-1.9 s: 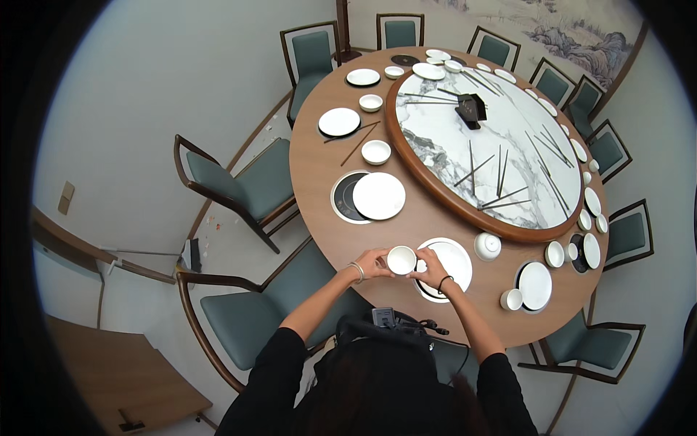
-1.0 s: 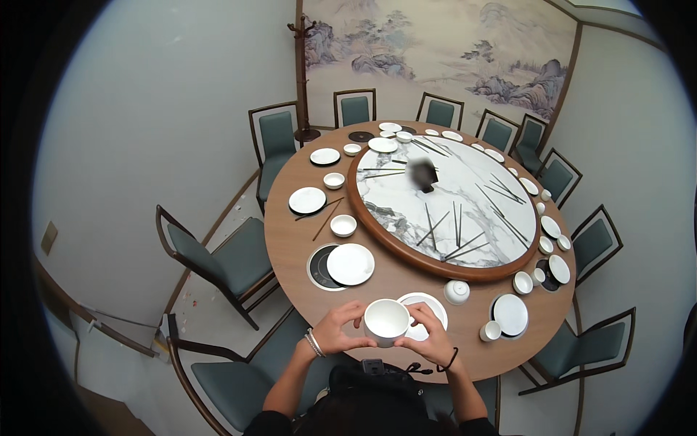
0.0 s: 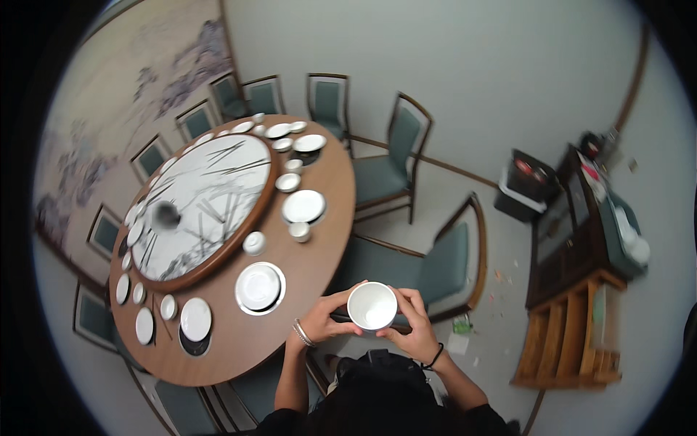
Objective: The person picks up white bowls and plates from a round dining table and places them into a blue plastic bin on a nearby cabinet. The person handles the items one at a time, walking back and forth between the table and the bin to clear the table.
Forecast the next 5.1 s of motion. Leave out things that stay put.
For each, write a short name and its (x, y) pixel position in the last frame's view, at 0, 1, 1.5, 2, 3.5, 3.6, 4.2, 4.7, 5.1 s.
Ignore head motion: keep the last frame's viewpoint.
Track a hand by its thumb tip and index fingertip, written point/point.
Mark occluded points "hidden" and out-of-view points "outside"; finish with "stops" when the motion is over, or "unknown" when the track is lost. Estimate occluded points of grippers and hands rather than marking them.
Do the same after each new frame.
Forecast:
white ceramic cup: (372, 306) (583, 297) (600, 244) (612, 228) (616, 176) (615, 175) (620, 189) (626, 204) (632, 218)
left hand: (363, 335)/(365, 288) (545, 321)/(565, 298) (572, 273)/(583, 251) (591, 250)/(596, 232) (602, 189)/(610, 187) (601, 188)/(610, 186) (606, 199)/(615, 201) (612, 212)/(622, 217) (618, 229)/(628, 233)
right hand: (375, 336)/(389, 289) (553, 325)/(574, 310) (579, 271)/(593, 261) (598, 251)/(604, 239) (604, 192)/(613, 194) (604, 191)/(612, 194) (606, 204)/(617, 209) (611, 219)/(622, 226) (618, 235)/(628, 241)

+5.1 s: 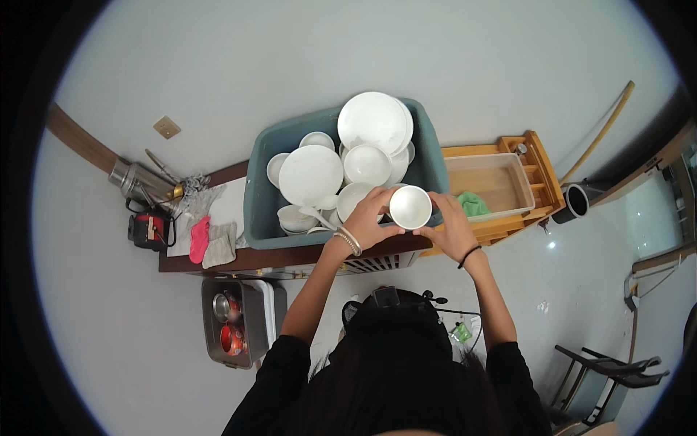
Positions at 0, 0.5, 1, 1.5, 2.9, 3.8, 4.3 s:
white ceramic cup: (411, 207) (410, 192) (406, 196) (412, 199) (447, 231) hidden hidden
left hand: (404, 231)/(402, 189) (403, 211)/(402, 180) (403, 212)/(399, 192) (403, 208)/(400, 199) (517, 299)/(519, 296) (615, 351)/(613, 351) (630, 346)/(628, 346)
right hand: (420, 232)/(430, 195) (416, 210)/(422, 187) (413, 211)/(419, 186) (414, 211)/(421, 192) (525, 422)/(529, 419) (562, 420)/(563, 420) (580, 419)/(580, 418)

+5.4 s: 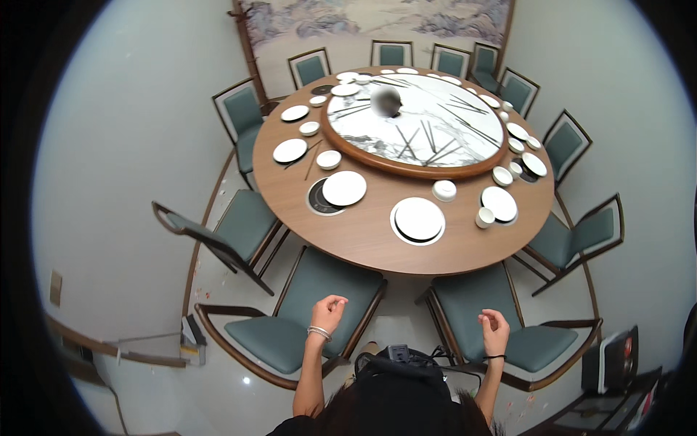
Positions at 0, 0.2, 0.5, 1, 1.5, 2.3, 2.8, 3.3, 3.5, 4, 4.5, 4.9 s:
white ceramic cup: (485, 218) (485, 218) (485, 218) (485, 218) (485, 218) (485, 218) (484, 219) (484, 217) (484, 218) (485, 217) (481, 209) (472, 188)
left hand: (343, 302)/(346, 302) (352, 288)/(354, 289) (370, 269)/(372, 270) (398, 236)/(400, 239) (448, 210)/(449, 209) (463, 234)/(468, 224) (469, 234)/(474, 226) (469, 234)/(476, 223) (469, 234)/(477, 222) (470, 232)/(477, 223) (467, 226)/(473, 215) (459, 209)/(462, 194)
right hand: (486, 316)/(485, 312) (494, 323)/(493, 319) (501, 302)/(501, 297) (500, 243)/(500, 239) (505, 237)/(509, 232) (478, 244)/(490, 231) (475, 242)/(486, 229) (475, 241)/(485, 229) (475, 242)/(484, 230) (475, 240)/(485, 229) (473, 233)/(481, 221) (468, 214)/(473, 201)

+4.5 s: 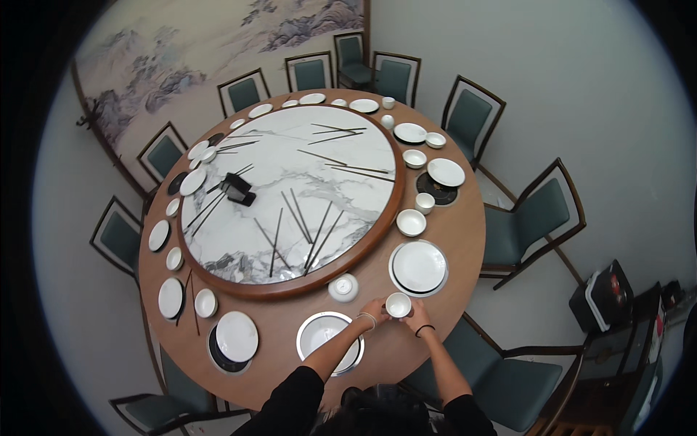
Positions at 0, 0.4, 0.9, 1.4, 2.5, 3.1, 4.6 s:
white ceramic cup: (399, 305) (372, 315) (333, 379) outside outside hidden hidden
left hand: (390, 319)/(392, 299) (369, 327)/(365, 301) (340, 376)/(328, 334) (354, 426)/(354, 378) outside outside unknown
right hand: (400, 320)/(405, 300) (383, 325)/(383, 302) (359, 372)/(353, 337) (378, 424)/(387, 385) outside unknown

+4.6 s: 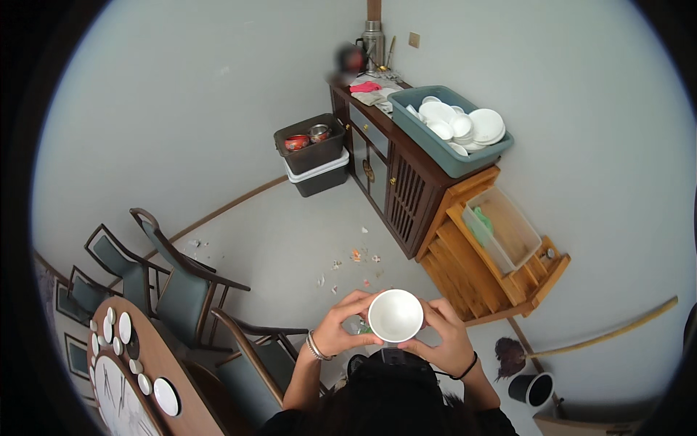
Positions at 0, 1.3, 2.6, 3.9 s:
white ceramic cup: (395, 316) (449, 173) (430, 118) (442, 129)
left hand: (383, 344)/(386, 296) (440, 189)/(442, 160) (417, 122)/(429, 110) (430, 133)/(443, 122)
right hand: (400, 346)/(413, 298) (455, 188)/(460, 166) (425, 130)/(441, 118) (437, 138)/(452, 130)

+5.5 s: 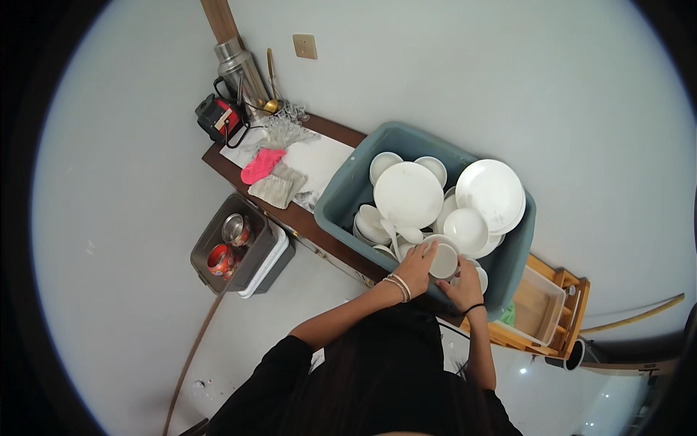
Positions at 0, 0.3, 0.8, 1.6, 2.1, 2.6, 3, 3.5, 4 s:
left hand: (424, 271)/(434, 241) (429, 277)/(440, 244) (427, 282)/(442, 267) (450, 371)/(455, 374) (470, 431)/(472, 433) outside outside outside outside
right hand: (438, 283)/(456, 257) (440, 283)/(464, 253) (458, 280)/(472, 267) outside outside outside outside outside outside

